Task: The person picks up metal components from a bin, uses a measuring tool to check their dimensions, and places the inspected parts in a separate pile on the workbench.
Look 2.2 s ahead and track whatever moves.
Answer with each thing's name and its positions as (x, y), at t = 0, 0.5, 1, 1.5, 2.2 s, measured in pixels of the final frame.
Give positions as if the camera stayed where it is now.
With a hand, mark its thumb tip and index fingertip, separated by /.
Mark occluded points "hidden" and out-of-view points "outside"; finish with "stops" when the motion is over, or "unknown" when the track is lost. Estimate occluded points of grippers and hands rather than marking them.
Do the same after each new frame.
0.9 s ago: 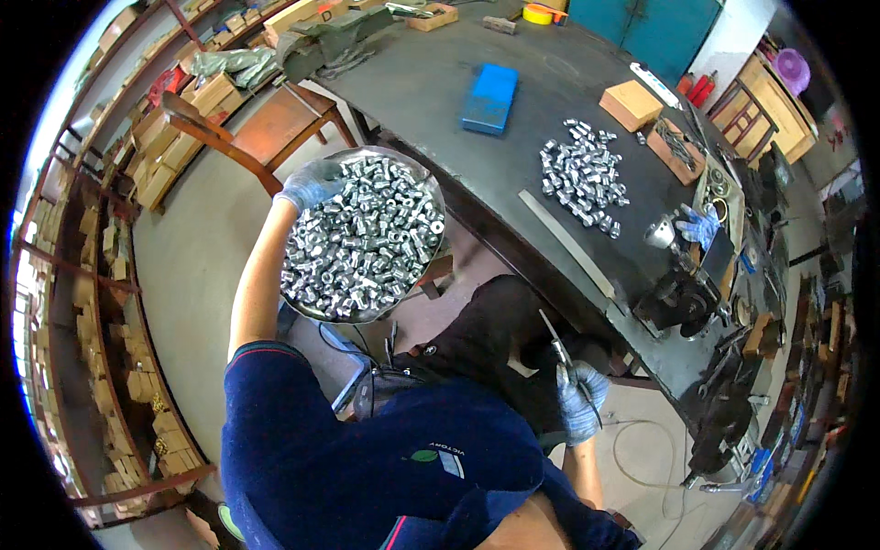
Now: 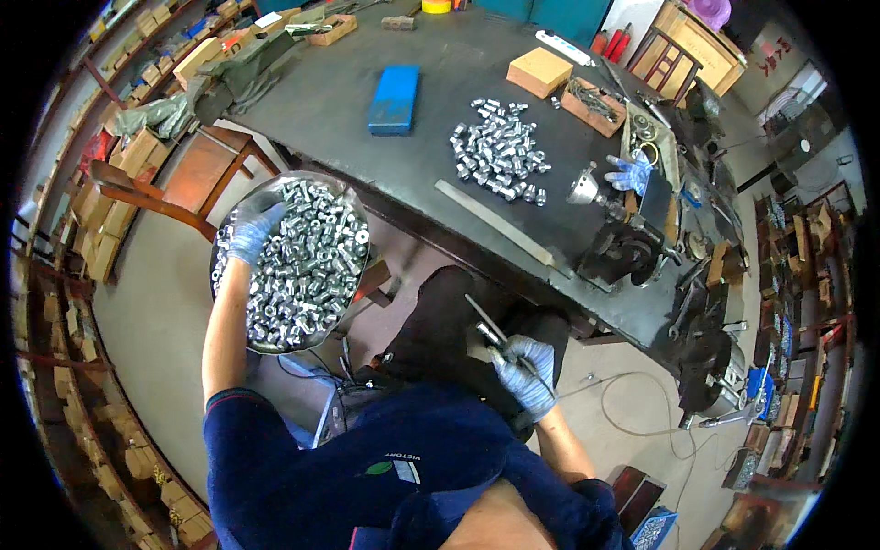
small silver metal fitting: hidden (443, 301) (458, 299) (423, 272) (459, 225)
thin metal file: (503, 338) (501, 327) (496, 328) (491, 337) (519, 305)
cylindrical steel plug gauge: (492, 340) (481, 325) (478, 321) (476, 343) (501, 305)
left hand: (283, 209)/(282, 205) (446, 280)/(453, 298) (463, 304)/(471, 294) (430, 277)/(433, 267) (460, 230)/(457, 220)
right hand: (487, 353)/(502, 361) (474, 346)/(498, 352) (469, 338)/(491, 345) (473, 365)/(500, 370) (493, 321)/(509, 336)

